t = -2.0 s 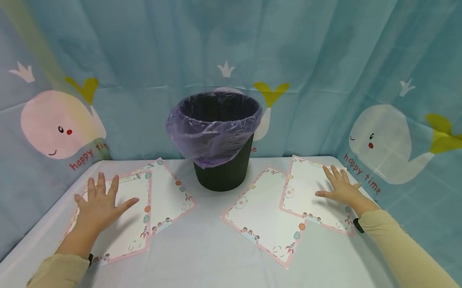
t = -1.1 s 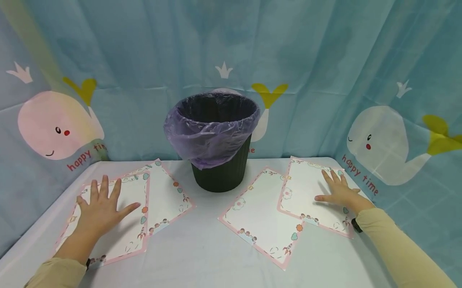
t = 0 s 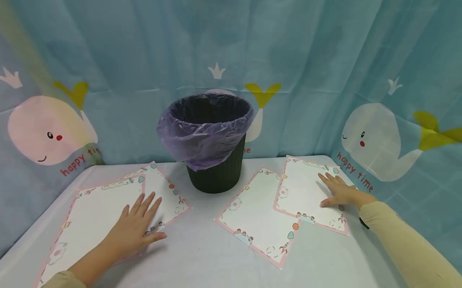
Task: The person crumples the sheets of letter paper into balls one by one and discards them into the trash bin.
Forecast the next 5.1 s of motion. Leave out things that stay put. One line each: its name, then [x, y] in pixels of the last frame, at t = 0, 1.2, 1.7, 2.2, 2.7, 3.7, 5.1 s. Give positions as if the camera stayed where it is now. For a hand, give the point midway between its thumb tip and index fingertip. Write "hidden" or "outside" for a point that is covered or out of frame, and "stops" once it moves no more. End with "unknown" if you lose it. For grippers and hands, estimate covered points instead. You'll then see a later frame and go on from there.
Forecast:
pink-bordered letter paper sheet: [258, 216] [258, 216] [258, 215] [256, 215] [245, 206] [216, 178] [209, 186]
left hand: [157, 217] [234, 221] [232, 220] [234, 218] [209, 204] [202, 193] [191, 162]
right hand: [317, 190] [270, 221] [263, 221] [252, 222] [250, 205] [250, 185] [216, 170]

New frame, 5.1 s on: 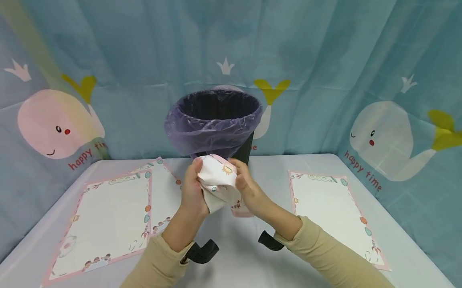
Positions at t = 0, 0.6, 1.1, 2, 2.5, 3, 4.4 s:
pink-bordered letter paper sheet: [219, 182] [226, 177] [229, 184] [232, 174] [228, 189] [240, 172] [241, 158]
left hand: [202, 158] [214, 162] [210, 167] [224, 160] [226, 173] [222, 160] [223, 152]
right hand: [227, 167] [221, 183] [224, 165] [240, 162] [228, 175] [239, 167] [238, 159]

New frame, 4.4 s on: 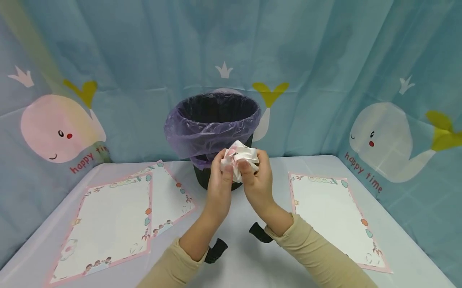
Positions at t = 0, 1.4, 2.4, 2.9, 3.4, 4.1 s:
pink-bordered letter paper sheet: [239, 160] [232, 176] [233, 177] [230, 178] [240, 168] [231, 162]
left hand: [221, 155] [218, 171] [217, 171] [212, 170] [226, 166] [219, 163]
right hand: [236, 162] [224, 176] [223, 178] [230, 174] [238, 164] [236, 165]

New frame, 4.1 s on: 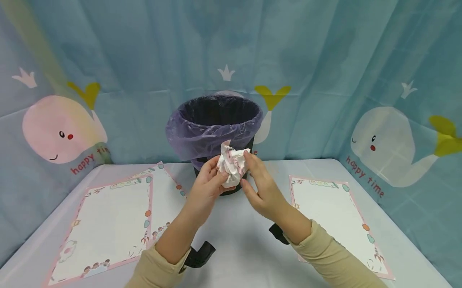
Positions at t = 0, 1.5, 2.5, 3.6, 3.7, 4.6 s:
pink-bordered letter paper sheet: [232, 165] [236, 190] [228, 190] [234, 195] [236, 193] [240, 178]
left hand: [220, 166] [221, 183] [213, 185] [220, 184] [222, 183] [230, 186]
right hand: [237, 168] [226, 189] [222, 199] [228, 197] [230, 197] [236, 179]

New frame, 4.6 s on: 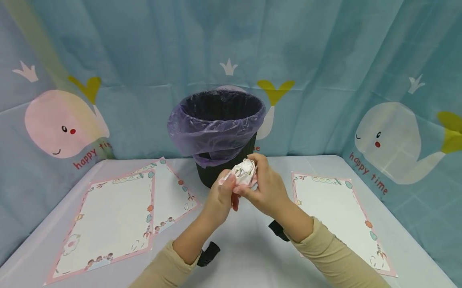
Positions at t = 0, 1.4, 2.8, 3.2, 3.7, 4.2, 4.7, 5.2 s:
pink-bordered letter paper sheet: [243, 174] [239, 180] [237, 186] [245, 174] [248, 175] [251, 168] [256, 132] [252, 99]
left hand: [232, 182] [233, 187] [230, 185] [218, 162] [177, 102] [178, 107] stops
right hand: [239, 175] [238, 181] [232, 188] [244, 176] [248, 171] [250, 164] [258, 130] [253, 96]

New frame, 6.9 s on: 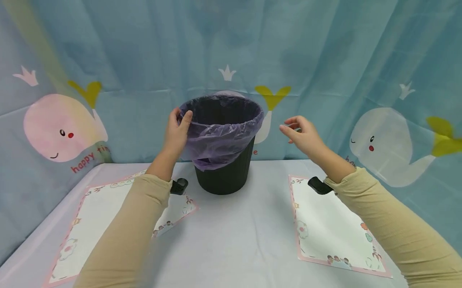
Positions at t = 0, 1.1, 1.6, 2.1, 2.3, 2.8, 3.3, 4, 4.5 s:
pink-bordered letter paper sheet: [331, 222] [331, 222] [331, 222] [331, 222] [330, 221] [321, 218] [293, 204] [267, 199] [254, 181]
left hand: [176, 108] [258, 207] [276, 224] unknown
right hand: [279, 125] [330, 187] [332, 195] [333, 197] [331, 200] [324, 198] [302, 191] [274, 195] [254, 182]

